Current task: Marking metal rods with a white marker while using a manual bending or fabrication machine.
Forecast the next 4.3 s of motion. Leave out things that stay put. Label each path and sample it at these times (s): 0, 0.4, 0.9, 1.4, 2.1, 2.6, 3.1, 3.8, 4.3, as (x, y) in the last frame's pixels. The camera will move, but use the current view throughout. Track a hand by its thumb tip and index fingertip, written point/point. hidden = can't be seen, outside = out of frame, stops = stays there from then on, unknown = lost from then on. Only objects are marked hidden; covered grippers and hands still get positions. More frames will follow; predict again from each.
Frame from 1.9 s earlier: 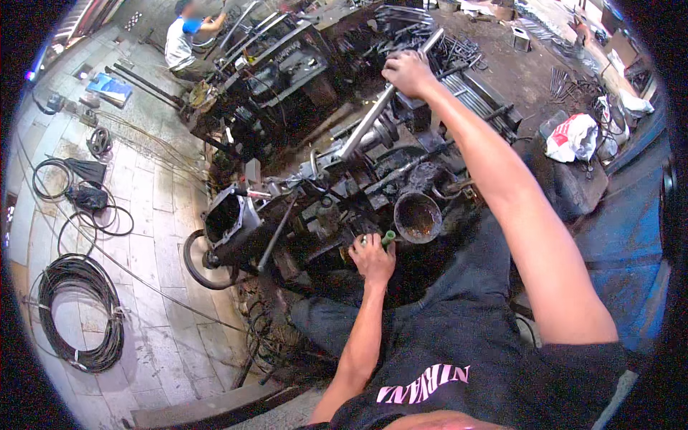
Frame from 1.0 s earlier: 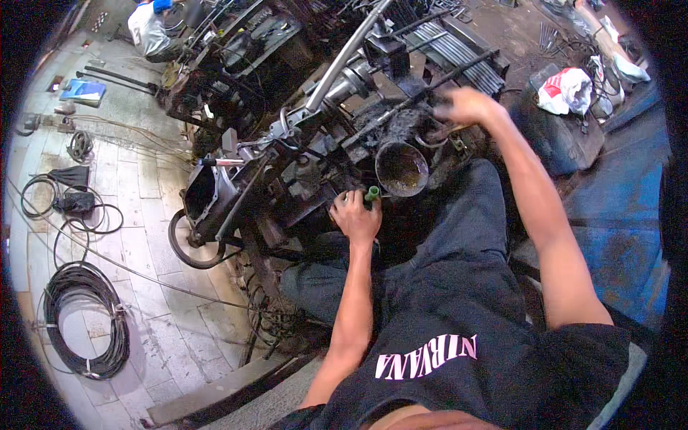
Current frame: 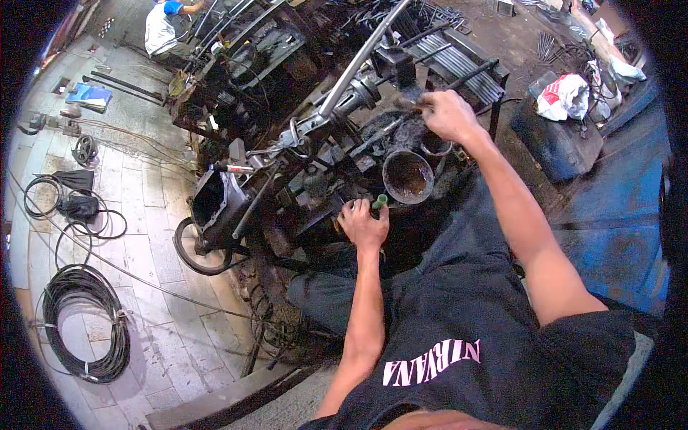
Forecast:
long silver vise handle bar: (360, 57) (360, 57) (360, 57) (363, 57) (366, 57) (343, 77) (417, 3) stops
red-handled brush: (412, 104) (434, 148) (449, 148) stops
left hand: (384, 204)/(368, 202) (381, 208)/(369, 203) (381, 206)/(370, 203) (380, 205)/(369, 202) (381, 207)/(369, 202) (382, 206)/(367, 202) (443, 216)/(445, 199) (521, 178)/(512, 177) (515, 203)/(509, 197)
right hand: (429, 111)/(424, 104) (440, 148)/(444, 141) (425, 110)/(426, 93) (353, 50)/(357, 48) (354, 45)/(356, 44) (347, 58)/(337, 53) (567, 95)/(552, 85) (532, 225)/(528, 229) (525, 234)/(519, 232)

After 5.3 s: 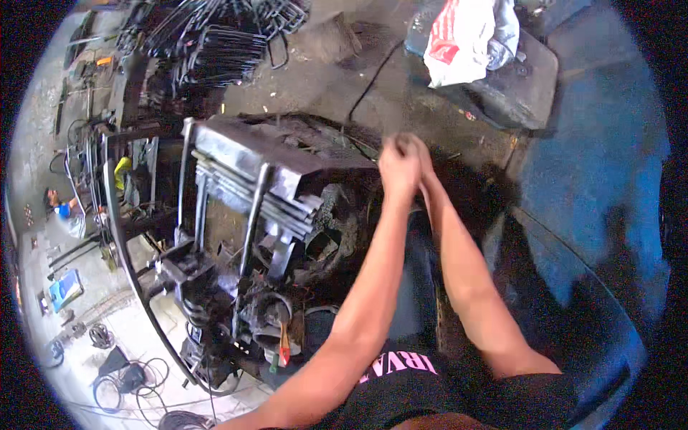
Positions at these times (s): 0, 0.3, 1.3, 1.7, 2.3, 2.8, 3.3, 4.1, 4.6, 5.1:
long silver vise handle bar: (124, 253) (124, 253) (124, 253) (166, 263) (163, 264) (161, 253) (159, 267) (156, 299) (132, 310) (121, 315)
green-handled machine crank: (276, 362) (276, 362) (276, 362) (277, 357) (288, 357) (293, 351) stops
left hand: (410, 135)/(394, 128) (391, 199)/(384, 187) (277, 337)/(269, 325) (276, 337)/(266, 328) (300, 339)/(265, 335) (266, 368)/(249, 368) (171, 350)/(178, 340) (183, 380)/(201, 381) (183, 341)/(195, 348) (198, 344)/(213, 353)
right hand: (396, 136)/(394, 133) (404, 176)/(404, 175) (135, 309)/(131, 281) (154, 291)/(154, 267) (150, 296)/(153, 277) (162, 235)/(163, 212) (125, 125)/(122, 140) (133, 89)/(137, 98) (131, 121)/(137, 135) (142, 138)/(144, 139)

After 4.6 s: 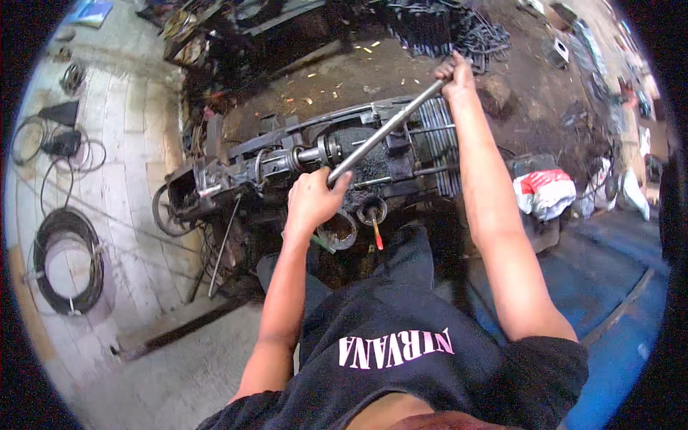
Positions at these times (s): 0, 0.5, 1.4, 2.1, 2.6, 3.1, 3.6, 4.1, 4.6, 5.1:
long silver vise handle bar: (387, 129) (388, 129) (383, 124) (397, 120) (404, 131) stops
metal rod with threaded ends: (414, 175) (414, 175) (414, 175) (414, 175) (414, 175) (405, 187) (546, 157) (610, 322) hidden hidden
left hand: (348, 176)/(328, 186) (357, 189)/(339, 203) (396, 210)/(395, 224) (222, 227)/(237, 216) (189, 223)/(204, 203) (212, 276)/(224, 260) (238, 252)/(251, 237) (362, 133)/(445, 103) (320, 149)/(417, 87) (473, 182)/(479, 151)
right hand: (455, 49)/(453, 62) (428, 48)/(431, 52) (359, 40)/(366, 49) (323, 183)/(320, 176) (609, 181)/(603, 176) (416, 132)/(415, 137) (546, 150)/(539, 145) (576, 209)/(561, 188) (564, 193)/(541, 167) (533, 194)/(517, 178)

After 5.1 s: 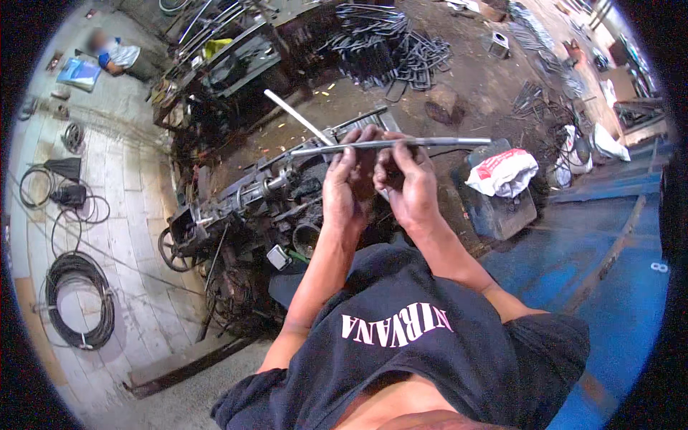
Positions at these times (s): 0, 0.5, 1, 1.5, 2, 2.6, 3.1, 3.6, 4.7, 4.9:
metal rod with threaded ends: (392, 143) (353, 161) (414, 126) (474, 213) (436, 239) (435, 236) (435, 234) (436, 211) hidden hidden
left hand: (349, 149)/(358, 131) (285, 150)/(301, 142) (381, 126)/(381, 121) (426, 230)/(416, 225) (421, 221)/(416, 219) (419, 230)/(417, 226) (415, 226)/(411, 223) (413, 224)/(407, 218) (429, 198)/(424, 193) (416, 207)/(413, 200)
right hand: (402, 142)/(387, 137) (446, 128)/(380, 145) (436, 137)/(414, 120) (471, 209)/(470, 210) (438, 231)/(437, 237) (429, 226)/(433, 231) (420, 228)/(425, 228) (435, 211)/(436, 210) (446, 171)/(439, 172) (432, 155)/(427, 157)

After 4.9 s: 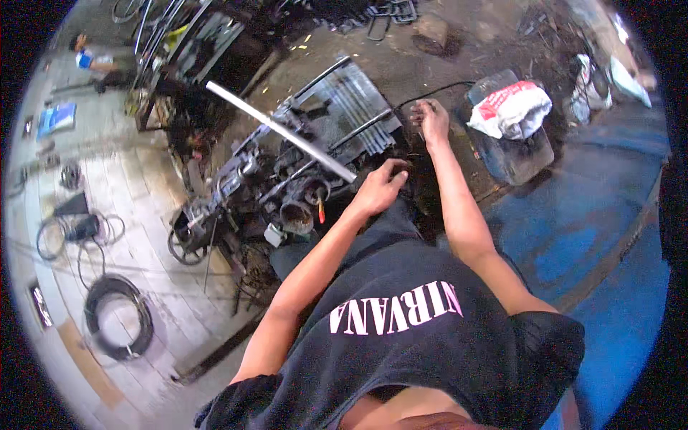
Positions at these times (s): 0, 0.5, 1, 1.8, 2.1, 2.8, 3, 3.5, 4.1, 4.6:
plain metal rod: hidden hidden hidden (404, 130) (398, 179) (255, 230) (259, 238) (256, 234) (259, 262) (274, 258)
white marker pen: hidden (196, 220) (196, 220) (196, 220) (196, 220) (196, 220) (196, 220) (196, 220) (169, 216) (304, 216)
left hand: (405, 173)/(402, 163) (331, 191)/(335, 186) (320, 201)/(325, 197) (372, 164)/(375, 167) (359, 194)/(363, 190) (255, 222)/(260, 219) (257, 230)/(263, 227) (255, 233)/(262, 229) (248, 257)/(255, 248) (265, 252)/(272, 245)
right hand: (422, 101)/(417, 103) (388, 142)/(387, 149) (393, 141)/(384, 146) (387, 159)/(395, 154) (405, 198)/(406, 200) (278, 200)/(280, 201) (226, 201)/(223, 198) (219, 208)/(219, 202) (148, 203)/(151, 198) (315, 228)/(314, 219)

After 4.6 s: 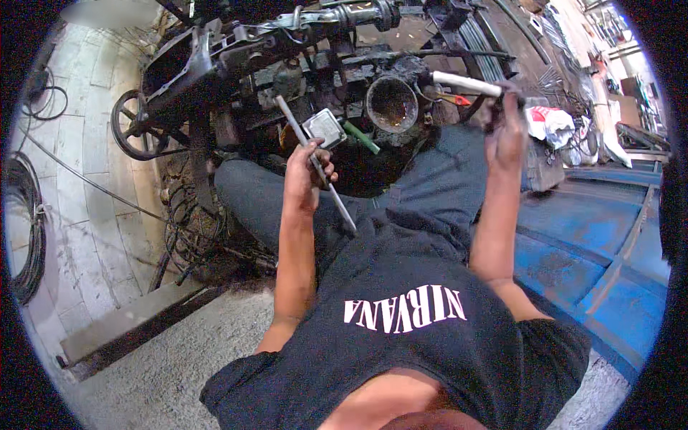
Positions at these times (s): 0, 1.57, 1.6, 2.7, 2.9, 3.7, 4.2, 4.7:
plain metal rod: (317, 164) (356, 151) (355, 152) (337, 159) (345, 148) (339, 140) (339, 156) (338, 157)
white marker pen: (468, 83) (402, 185) (402, 184) (341, 125) (350, 121) (341, 101) (339, 124) (337, 124)
left hand: (309, 145)/(322, 141) (370, 151)/(377, 153) (371, 151)/(378, 154) (348, 169)/(330, 156) (366, 182)/(363, 184) (258, 111)/(259, 106) (205, 36)/(200, 36) (207, 33)/(207, 26)
right hand: (512, 89)/(498, 85) (384, 168)/(388, 188) (383, 169)/(388, 189) (325, 151)/(333, 147) (338, 141)/(338, 143) (330, 117)/(330, 125) (329, 144)/(330, 141) (326, 145)/(332, 140)

